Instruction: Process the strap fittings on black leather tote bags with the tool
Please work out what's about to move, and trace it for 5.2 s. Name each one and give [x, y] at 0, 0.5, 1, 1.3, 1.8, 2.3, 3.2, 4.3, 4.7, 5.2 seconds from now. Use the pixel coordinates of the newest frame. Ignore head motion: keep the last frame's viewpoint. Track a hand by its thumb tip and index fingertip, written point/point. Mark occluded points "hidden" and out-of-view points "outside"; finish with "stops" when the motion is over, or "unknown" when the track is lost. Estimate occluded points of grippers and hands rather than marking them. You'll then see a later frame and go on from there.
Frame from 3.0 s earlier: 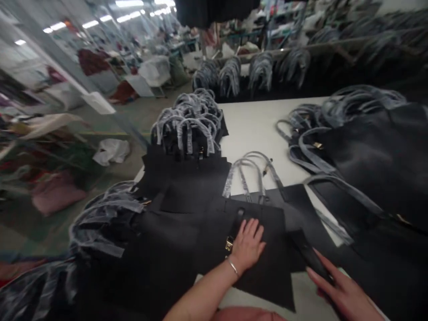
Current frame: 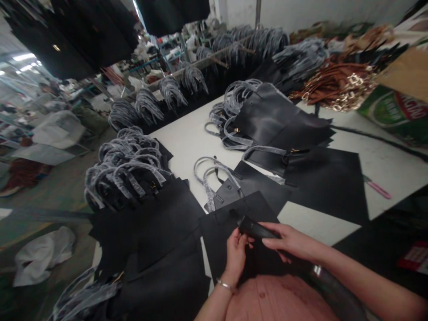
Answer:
black handheld nozzle tool with hose: [257, 231] [263, 238] [260, 231] [253, 233] [249, 234] [251, 220] [234, 216] [250, 225] [263, 225] [271, 231]
black leather tote panel with wrapped handle: [244, 245] [249, 243] [247, 243] [247, 243] [246, 240] [246, 241] [249, 241] [240, 241] [244, 239] [158, 214]
left hand: [248, 232]/[251, 231] [251, 235]/[253, 234] [228, 235]/[228, 229] [226, 234]/[227, 230] [237, 230]/[240, 237] [231, 222]/[239, 228] [241, 246]/[245, 235] [222, 222]/[209, 215] [219, 213]/[215, 215] [120, 196]/[110, 203]
right hand: [265, 244]/[255, 228] [267, 245]/[257, 231] [262, 238]/[260, 224] [254, 241]/[253, 225] [251, 240]/[249, 229] [249, 228]/[250, 215] [230, 222]/[232, 211] [249, 234]/[251, 218] [262, 234]/[264, 217] [270, 238]/[270, 222]

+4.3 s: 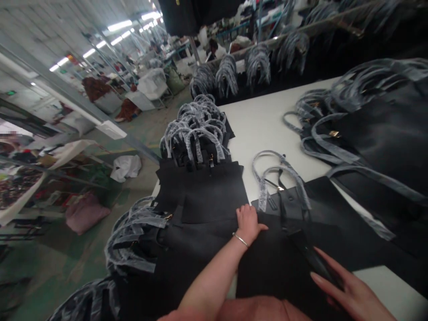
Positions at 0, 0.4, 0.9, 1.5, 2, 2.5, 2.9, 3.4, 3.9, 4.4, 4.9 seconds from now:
black handheld nozzle tool with hose: [314, 259] [332, 270] [342, 285] [303, 232] [289, 221] [293, 213] [289, 226] [296, 231] [295, 231] [290, 225] [304, 222]
black leather tote panel with wrapped handle: [278, 257] [285, 260] [208, 185] [191, 188] stops
black leather tote panel with wrapped handle: [328, 218] [328, 218] [328, 218] [328, 218] [328, 218] [328, 218] [328, 218] [328, 218] [328, 218] [328, 218] [319, 252]
left hand: [269, 228]/[256, 213] [270, 219]/[265, 218] [192, 157]/[183, 159] [279, 228]/[283, 221] [286, 244]/[289, 237] [287, 244]/[289, 238] [287, 245]/[290, 241] [287, 245]/[291, 241] [291, 254]/[296, 250] [291, 254]/[298, 252] [283, 222]/[289, 217]
right hand: [313, 271]/[313, 250] [332, 282]/[335, 260] [341, 294]/[340, 271] [302, 237]/[302, 228] [286, 222]/[287, 218] [290, 215]/[294, 209] [291, 229]/[291, 224] [293, 233]/[293, 228] [293, 233]/[297, 227] [287, 231]/[292, 220] [300, 224]/[305, 218]

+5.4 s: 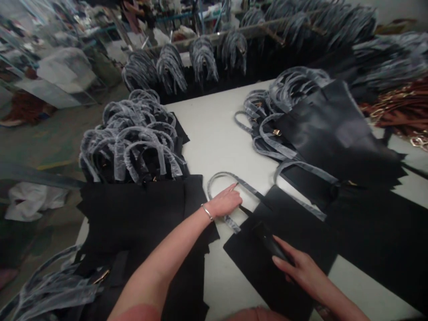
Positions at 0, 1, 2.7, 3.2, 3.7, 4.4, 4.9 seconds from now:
black handheld nozzle tool with hose: [272, 244] [267, 259] [293, 250] [328, 261] [370, 274] [292, 230] [273, 237]
black leather tote panel with wrapped handle: [284, 248] [295, 260] [290, 259] [308, 231] [282, 259] [274, 253] [274, 253]
left hand: [239, 205]/[238, 207] [237, 226]/[245, 233] [253, 222]/[251, 208] [265, 199]/[269, 208] [228, 210]/[225, 208] [270, 257]/[272, 244] [269, 258]/[272, 246]
right hand: [274, 255]/[272, 237] [270, 270]/[258, 246] [301, 268]/[292, 243] unknown

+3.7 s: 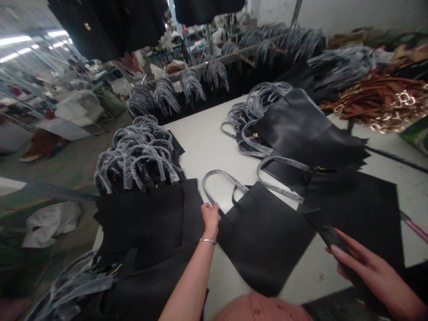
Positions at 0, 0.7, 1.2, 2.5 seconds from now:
black handheld nozzle tool with hose: [328, 234] [271, 212] [256, 220] [252, 219]
left hand: [218, 202]/[216, 202] [258, 238]/[258, 228] [257, 240]/[260, 230] [260, 244]/[265, 237]
right hand: [332, 246]/[332, 231] [264, 206]/[264, 203] [257, 220]/[257, 214] [250, 217]/[253, 211]

